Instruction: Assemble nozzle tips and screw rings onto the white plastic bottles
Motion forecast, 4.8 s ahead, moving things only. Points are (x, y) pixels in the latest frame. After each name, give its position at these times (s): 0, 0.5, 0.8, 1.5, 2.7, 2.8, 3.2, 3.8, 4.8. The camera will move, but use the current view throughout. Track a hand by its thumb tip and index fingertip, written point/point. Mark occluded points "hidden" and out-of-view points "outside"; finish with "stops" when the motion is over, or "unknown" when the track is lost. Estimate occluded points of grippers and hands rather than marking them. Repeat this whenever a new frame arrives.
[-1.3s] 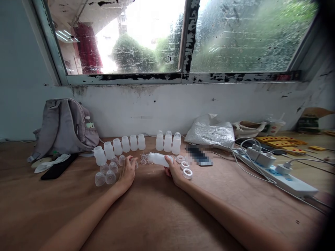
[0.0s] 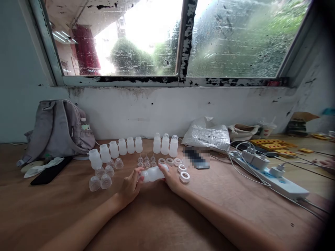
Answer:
white plastic bottle with nozzle: (153, 174) (151, 181) (151, 177) (147, 173) (149, 168) (149, 168) (148, 155) (148, 146) (148, 144)
clear dome cap: (140, 177) (134, 184) (134, 180) (138, 163) (149, 157) (149, 158) (148, 143) (148, 137) (148, 136)
left hand: (140, 177)/(143, 170) (133, 182)/(136, 180) (136, 178)/(136, 175) (145, 180)/(134, 159) (145, 178)/(146, 175) (146, 178)/(146, 177) (143, 176)/(145, 169) (143, 177)/(145, 173) (142, 170)/(142, 164)

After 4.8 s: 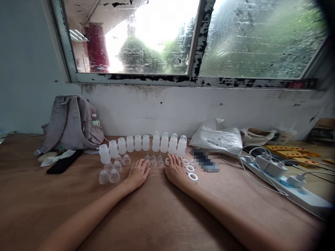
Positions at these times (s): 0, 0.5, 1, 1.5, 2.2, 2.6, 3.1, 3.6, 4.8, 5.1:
white screw ring: (167, 162) (165, 166) (162, 170) (161, 176) (162, 176) (162, 175) (157, 167) (157, 170) (158, 168) (158, 167)
clear nozzle tip: (148, 162) (147, 164) (157, 171) (159, 174) (161, 173) (162, 172) (156, 166) (156, 167) stops
left hand: (149, 169)/(149, 162) (149, 163)/(148, 161) (162, 182)/(160, 173) (157, 173)/(157, 172) (159, 174)/(161, 174) (160, 175)/(161, 172) (156, 169)/(157, 166) (154, 171)/(157, 168) (153, 169)/(157, 163) (154, 170)/(157, 165)
right hand: (166, 168)/(167, 158) (163, 170)/(164, 169) (162, 173)/(162, 168) (158, 179)/(158, 169) (161, 172)/(161, 174) (165, 165)/(164, 171) (158, 169)/(158, 167) stops

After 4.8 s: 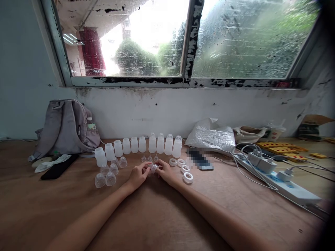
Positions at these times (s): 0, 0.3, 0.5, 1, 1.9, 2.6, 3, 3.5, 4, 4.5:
white plastic bottle: (142, 144) (142, 144) (142, 144) (142, 144) (158, 163) (154, 169) (153, 171) stops
white screw ring: (154, 168) (153, 167) (149, 161) (135, 155) (135, 160) (146, 166) stops
clear nozzle tip: (153, 169) (152, 169) (148, 163) (134, 157) (135, 161) hidden hidden hidden hidden (144, 165)
left hand: (149, 169)/(152, 164) (150, 171)/(152, 165) (148, 165)/(148, 164) (138, 157)/(138, 161) (143, 162)/(142, 160) (145, 168)/(147, 168) (143, 169)/(148, 165) (143, 169)/(148, 164) (146, 163)/(147, 163) (145, 160)/(144, 157)
right hand: (155, 168)/(154, 167) (153, 167)/(154, 169) (154, 164)/(153, 167) (146, 145)/(144, 139) (159, 154)/(158, 154) (153, 173)/(154, 164) (152, 176)/(153, 167) (153, 175)/(154, 165) stops

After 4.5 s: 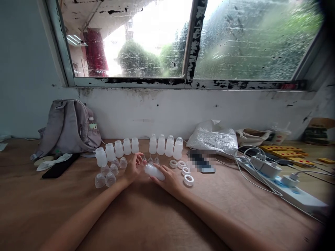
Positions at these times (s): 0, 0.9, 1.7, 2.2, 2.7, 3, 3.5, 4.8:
white plastic bottle: (155, 173) (157, 177) (154, 192) (154, 175) (155, 171) (153, 172) (151, 175) (151, 176)
clear dome cap: (123, 163) (123, 163) (123, 163) (123, 163) (124, 165) (131, 166) (145, 156) (151, 163)
white screw ring: (147, 168) (148, 164) (150, 173) (154, 160) (156, 162) (153, 163) (150, 166) hidden
clear nozzle tip: (144, 166) (146, 161) (149, 164) (154, 154) (156, 157) (153, 158) (150, 161) hidden
left hand: (145, 161)/(145, 158) (149, 158)/(150, 155) (156, 172)/(156, 172) (148, 155)/(153, 158) (127, 163)/(129, 159) (134, 161)/(133, 161) (143, 150)/(145, 149) (153, 159)/(157, 159)
right hand: (154, 177)/(154, 164) (154, 169)/(152, 169) (148, 194)/(147, 188) (152, 174)/(150, 170) (152, 181)/(153, 167) (151, 182)/(151, 168) (148, 187)/(148, 171) (148, 188)/(147, 172)

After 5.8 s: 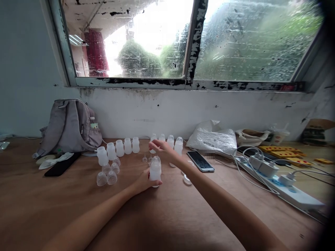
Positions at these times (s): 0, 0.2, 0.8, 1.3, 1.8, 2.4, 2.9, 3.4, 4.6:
white plastic bottle: (155, 174) (155, 174) (155, 175) (150, 170) (146, 141) (146, 146) stops
clear dome cap: (156, 161) (155, 164) (153, 160) (152, 157) (147, 131) (147, 136) stops
white screw ring: (156, 165) (155, 165) (153, 163) (151, 162) (146, 134) (146, 140) stops
white screw ring: (173, 164) (173, 164) (173, 164) (173, 164) (173, 164) (173, 164) (173, 164) (168, 166) (154, 172)
left hand: (162, 182)/(159, 175) (161, 181)/(159, 175) (161, 181)/(159, 175) (157, 173)/(153, 163) (140, 160)/(138, 155) (143, 162)/(142, 158) (149, 172)/(153, 166) (151, 171)/(154, 166) (150, 170)/(154, 170)
right hand: (150, 144)/(150, 150) (139, 153)/(143, 158) (144, 156)/(145, 158) (149, 158)/(149, 152) (145, 129)/(147, 126) (144, 135)/(146, 132) (164, 152)/(164, 151) (171, 167)/(169, 167) (156, 175)/(155, 168)

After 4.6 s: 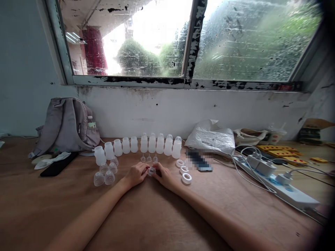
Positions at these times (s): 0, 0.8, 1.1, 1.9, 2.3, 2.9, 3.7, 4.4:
white screw ring: (152, 172) (152, 170) (149, 169) (152, 164) (152, 167) (152, 166) (145, 164) (146, 165)
clear nozzle tip: (150, 170) (148, 167) (148, 166) (149, 165) (150, 168) (150, 167) (144, 164) (145, 163)
left hand: (148, 170)/(152, 169) (152, 167)/(152, 167) (148, 163)/(148, 165) (150, 166)/(150, 165) (149, 170)/(149, 168) (150, 170)/(150, 168) (144, 161)/(145, 162) (146, 161)/(148, 167)
right hand: (154, 175)/(153, 168) (152, 174)/(152, 170) (148, 173)/(148, 166) (153, 165)/(156, 170) (153, 167)/(155, 172) (153, 168)/(156, 172) (152, 164)/(149, 164) (149, 169)/(150, 174)

